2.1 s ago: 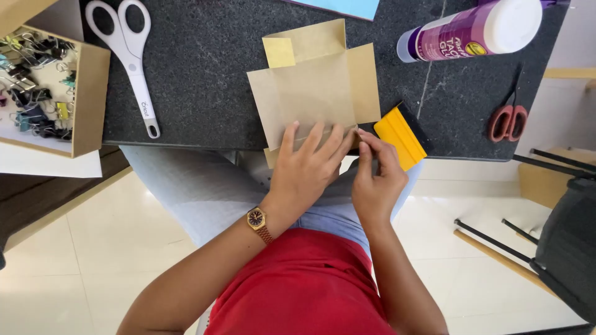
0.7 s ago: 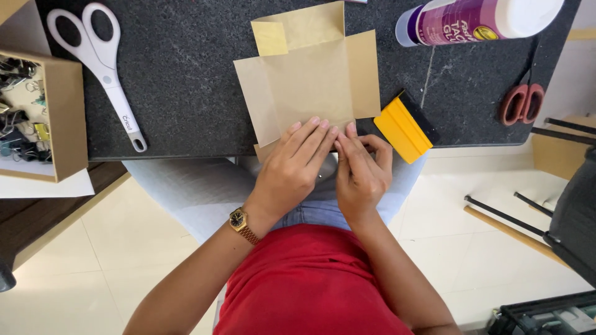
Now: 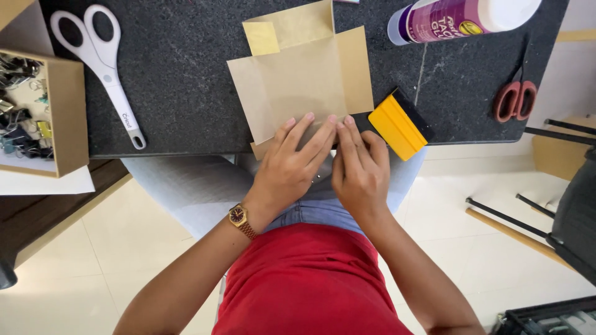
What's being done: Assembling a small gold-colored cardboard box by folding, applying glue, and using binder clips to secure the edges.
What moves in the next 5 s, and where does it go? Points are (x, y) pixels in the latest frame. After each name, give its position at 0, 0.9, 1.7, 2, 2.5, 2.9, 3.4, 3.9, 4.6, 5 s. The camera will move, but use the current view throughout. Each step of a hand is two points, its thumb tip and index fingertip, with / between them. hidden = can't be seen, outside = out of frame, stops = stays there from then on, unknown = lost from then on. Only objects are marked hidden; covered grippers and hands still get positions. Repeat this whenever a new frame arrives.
gold cardboard box blank: (302, 78) (299, 81) (298, 83) (298, 84) (299, 98) (292, 109) (294, 123) (290, 104) (288, 98) (288, 99)
yellow scraper with black edge: (400, 124) (376, 126) (389, 125) (385, 145) (440, 109) stops
left hand: (317, 149)/(338, 128) (319, 158)/(341, 127) (320, 161)/(341, 128) (320, 165)/(341, 129) (253, 184)/(288, 128) (293, 160)/(298, 150) (333, 173)/(308, 155) (335, 165)/(323, 139) (325, 162)/(330, 131) (326, 162)/(332, 130)
right hand: (342, 140)/(341, 124) (377, 128)/(359, 126) (401, 130)/(376, 128) (392, 151)/(372, 153) (446, 115)/(457, 101) (337, 176)/(341, 159) (356, 153)/(353, 145) (344, 126)/(348, 119) (338, 114)/(348, 109) (338, 113)/(353, 108)

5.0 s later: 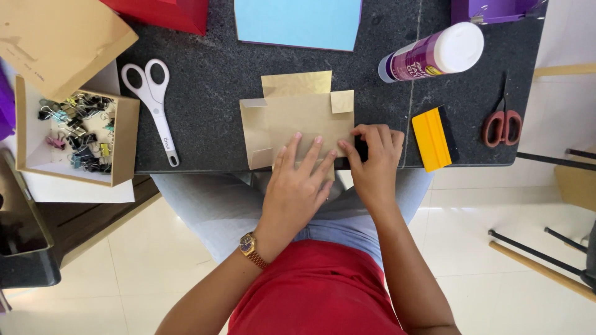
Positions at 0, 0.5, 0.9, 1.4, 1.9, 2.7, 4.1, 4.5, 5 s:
yellow scraper with black edge: (434, 139) (434, 139) (434, 139) (434, 139) (434, 139) (430, 137) (371, 168) (425, 134) (429, 143)
left hand: (330, 180)/(335, 153) (327, 181)/(335, 154) (322, 188)/(329, 148) (319, 189)/(337, 154) (319, 192)/(336, 156) (314, 189)/(335, 158) (313, 189)/(334, 160) (314, 173)/(324, 165) (311, 184)/(321, 172)
right hand: (340, 139)/(352, 135) (345, 152)/(348, 147) (344, 168)/(342, 154) (344, 169)/(343, 154) (351, 171)/(342, 153) (414, 140)/(455, 129) (361, 173)/(381, 163) (413, 137)/(459, 113) (339, 180)/(340, 180)

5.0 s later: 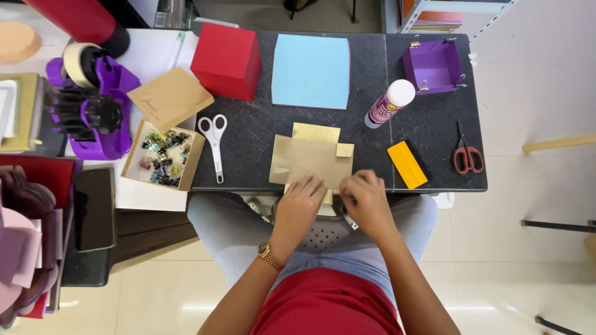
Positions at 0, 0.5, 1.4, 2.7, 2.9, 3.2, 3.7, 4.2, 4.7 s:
gold cardboard box blank: (312, 163) (318, 171) (364, 229) (348, 259) (349, 261) (345, 256) (350, 256) (344, 261) (346, 225)
left hand: (320, 197)/(327, 188) (286, 197)/(290, 178) (321, 207)/(319, 166) (351, 237)/(360, 224) (351, 242)/(355, 219) (342, 237)/(346, 233) (367, 290)/(365, 223) (365, 279)/(372, 266) (361, 286)/(375, 223)
right hand: (343, 198)/(343, 196) (352, 196)/(352, 188) (418, 221)/(437, 188) (364, 268)/(377, 213) (364, 273)/(364, 216) (363, 281)/(355, 228) (372, 283)/(368, 232) (377, 275)/(372, 245) (381, 266)/(386, 257)

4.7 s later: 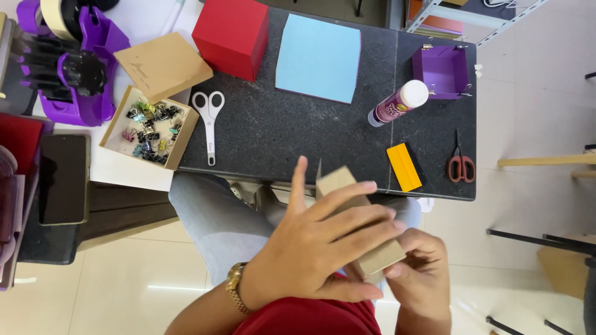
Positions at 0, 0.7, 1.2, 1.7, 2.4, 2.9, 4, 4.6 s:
gold cardboard box blank: (359, 226) (348, 228) (349, 232) (363, 231) (348, 255) (321, 204) (305, 206) (347, 214)
purple tacky glue bottle: (398, 103) (398, 103) (398, 103) (398, 103) (398, 103) (398, 103) (426, 120) (475, 264)
left hand: (382, 294)/(398, 228) (364, 280)/(378, 242) (365, 287)/(378, 248) (365, 302)/(373, 236) (354, 288)/(369, 241) (318, 228)/(292, 229) (307, 219)/(301, 216) (343, 243)/(329, 250)
right hand: (389, 271)/(391, 261) (378, 279)/(370, 275) (376, 281)/(369, 284) (409, 276)/(397, 280) (362, 268)/(362, 263) (402, 125)/(445, 99) (401, 120)/(443, 118) (435, 269)/(440, 245)

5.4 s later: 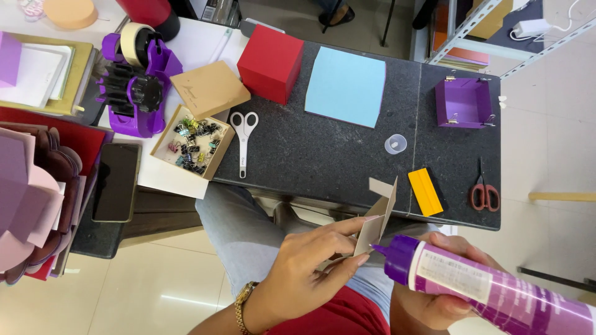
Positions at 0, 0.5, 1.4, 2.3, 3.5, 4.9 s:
gold cardboard box blank: (368, 230) (370, 232) (368, 230) (368, 229) (329, 213) (333, 203)
purple tacky glue bottle: (494, 288) (500, 278) (478, 289) (481, 282) (437, 141) (410, 129)
left hand: (363, 255)/(350, 264) (364, 261)/(349, 268) (363, 258)/(350, 265) (362, 257)/(349, 268) (321, 238)/(323, 234) (317, 226)/(325, 220)
right hand: (454, 298)/(468, 260) (472, 295)/(490, 253) (449, 298)/(465, 262) (449, 297)/(469, 262) (422, 139)/(433, 139) (389, 135)/(412, 129)

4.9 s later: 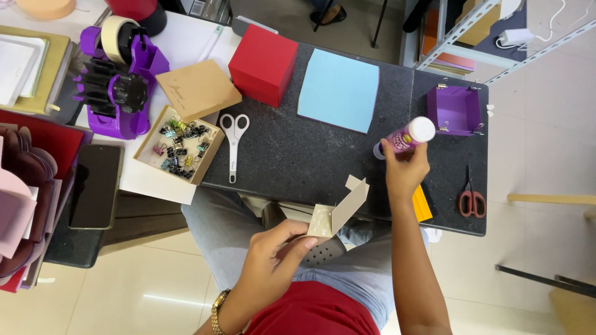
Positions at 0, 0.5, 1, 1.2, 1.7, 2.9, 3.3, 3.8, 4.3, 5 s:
gold cardboard box blank: (331, 216) (328, 226) (336, 244) (335, 246) (325, 250) (335, 242) (334, 245) (340, 248) (347, 243) (349, 242)
left hand: (314, 240)/(322, 234) (301, 241)/(308, 242) (310, 235)/(324, 239) (315, 238)/(330, 239) (323, 251)/(330, 258) (350, 305)/(350, 250) (348, 310)/(351, 263) (355, 306)/(355, 274) (354, 323)/(357, 284) (357, 330)/(346, 304)
right hand: (384, 142)/(406, 136) (421, 162)/(465, 155) (357, 245)/(359, 231) (348, 247)/(350, 218) (338, 259)/(335, 254) (367, 287)/(354, 283) (367, 297)/(359, 291) (374, 304)/(363, 298) (383, 301)/(374, 293) (385, 302)/(377, 298)

